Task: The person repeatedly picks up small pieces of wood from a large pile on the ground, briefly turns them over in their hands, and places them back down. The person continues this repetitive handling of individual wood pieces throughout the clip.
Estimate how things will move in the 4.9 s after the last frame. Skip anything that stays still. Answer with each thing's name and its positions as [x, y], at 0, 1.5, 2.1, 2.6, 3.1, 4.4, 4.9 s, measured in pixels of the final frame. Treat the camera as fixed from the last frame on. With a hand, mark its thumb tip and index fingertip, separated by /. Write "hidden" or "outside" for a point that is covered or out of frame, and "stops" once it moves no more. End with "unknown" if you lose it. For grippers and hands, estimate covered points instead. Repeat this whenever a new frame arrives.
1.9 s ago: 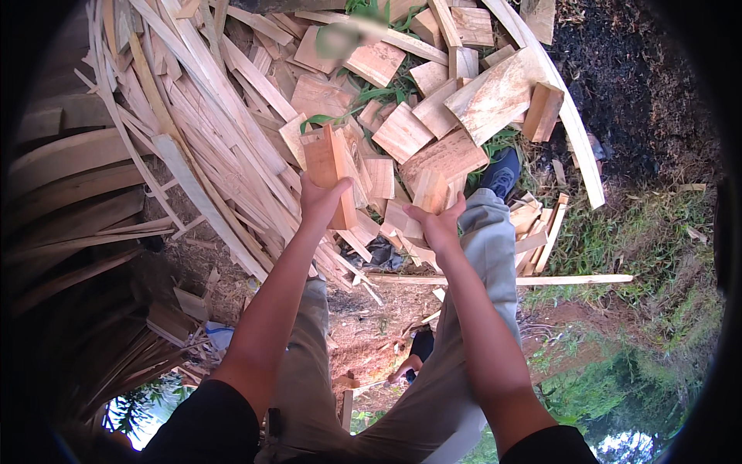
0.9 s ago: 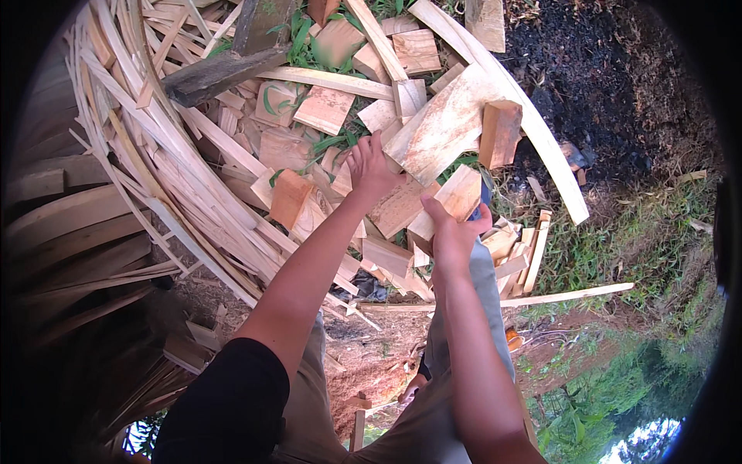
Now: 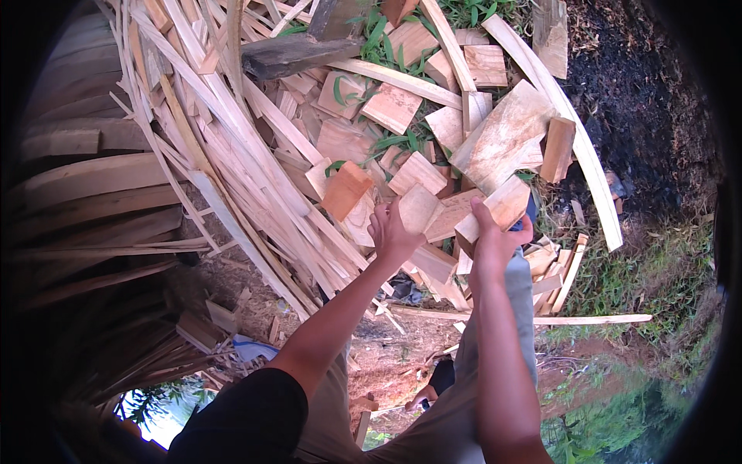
thick oblong wood block: [495, 211] [503, 217] [489, 222] [490, 223] [515, 249] [479, 130] [479, 130]
thin square wood block: [419, 209] [412, 262] [387, 305] [417, 237] [418, 190] stops
thick square wood block: [341, 95] [341, 95] [341, 95] [341, 95] [343, 92] [322, 217] [364, 230]
left hand: [424, 235]/[398, 197] [422, 287]/[399, 273] [391, 326]/[374, 312] [424, 263]/[400, 238] [351, 109]/[319, 88] [345, 234]/[293, 218] [366, 243]/[344, 234]
right hand: [478, 201]/[521, 216] [486, 204]/[527, 226] [469, 211]/[520, 230] [471, 212]/[518, 229] [506, 235]/[533, 239] [438, 74]/[438, 36] [437, 55]/[408, 26]

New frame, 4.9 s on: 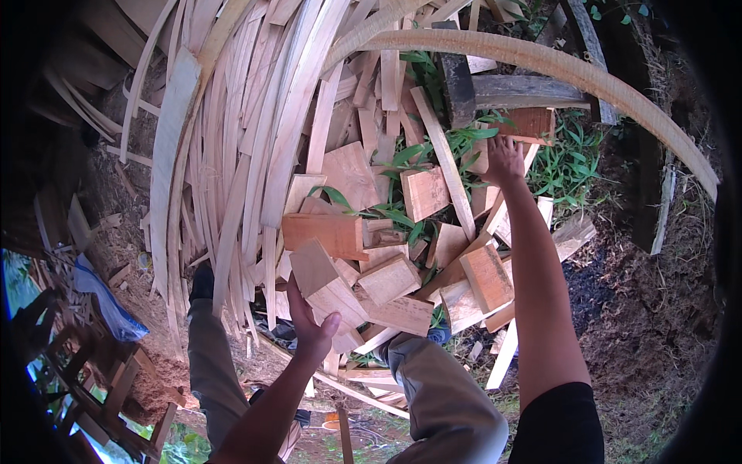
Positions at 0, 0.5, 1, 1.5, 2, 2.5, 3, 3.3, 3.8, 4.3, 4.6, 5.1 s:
thick oblong wood block: [487, 276] [487, 276] [487, 276] [487, 276] [487, 276] [487, 276] [487, 276] [491, 230] [455, 231] stops
thin square wood block: [390, 280] [390, 280] [390, 280] [390, 280] [390, 280] [390, 280] [390, 280] [390, 280] [381, 256] [328, 359] [313, 357] [299, 331]
thick square wood block: [327, 288] [327, 305] [340, 369] [299, 372] [234, 351] [220, 342] [228, 341] [237, 329] [241, 315] [289, 363] [294, 362] [290, 351]
tan grained wood block: [478, 155] [492, 156] [447, 366] [330, 377] [359, 329] [476, 228] [422, 207] stops
left hand: [336, 314]/[297, 274] [319, 329]/[294, 277] [309, 368]/[341, 328] [288, 366]/[297, 319] [235, 336]/[226, 347] [224, 339]/[215, 336] [233, 339]/[225, 331] [233, 327]/[229, 314] [217, 301]/[251, 289] [283, 357]/[298, 332] [288, 353]/[297, 328] [290, 327]/[297, 333]
right hand: [486, 177]/[492, 137] [500, 186]/[516, 136] [464, 406]/[444, 343] [337, 402]/[333, 370] [340, 334]/[376, 348] [402, 270]/[455, 251] [389, 278]/[410, 233] [447, 239]/[498, 219] [364, 272]/[411, 243] [328, 390]/[358, 337] [305, 382]/[346, 330] [310, 349]/[311, 320]

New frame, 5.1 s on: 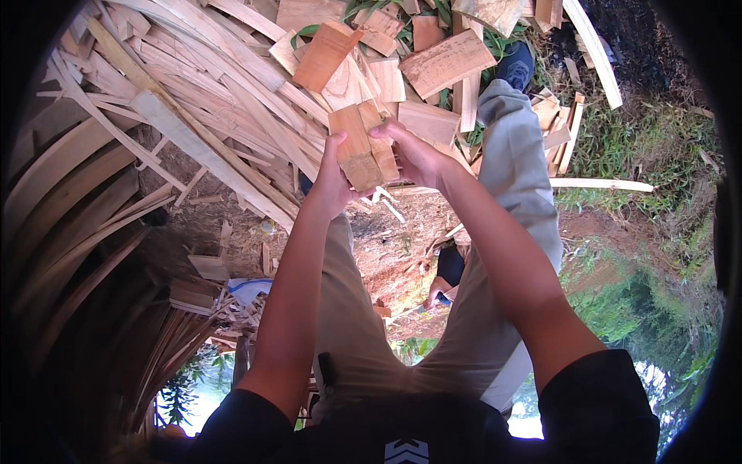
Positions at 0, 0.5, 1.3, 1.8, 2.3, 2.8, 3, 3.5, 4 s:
thin square wood block: [380, 142] [377, 137] [366, 153] [372, 146] [359, 174] [448, 50] [428, 44] stops
thick square wood block: [355, 147] [354, 139] [333, 164] [347, 148] [339, 187] [344, 204] [336, 214] [320, 216] [322, 225]
pinkish flat wood block: [428, 123] [428, 123] [428, 123] [428, 123] [428, 123] [428, 123] [428, 123] [428, 123] [415, 134]
left hand: [345, 131]/[372, 141] [348, 128]/[369, 132] [336, 196]/[313, 141] [341, 131]/[363, 141] [330, 164]/[363, 175] [333, 194]/[350, 204] [325, 206]/[342, 215] [305, 209]/[331, 211] [303, 229]/[324, 218]
right hand: [375, 134]/[382, 125] [377, 131]/[392, 118] [372, 199]/[369, 91] [367, 139]/[378, 132] [350, 172]/[377, 149] [418, 96]/[466, 58] [389, 150]/[382, 125] [383, 138]/[360, 128] [424, 167]/[433, 126]

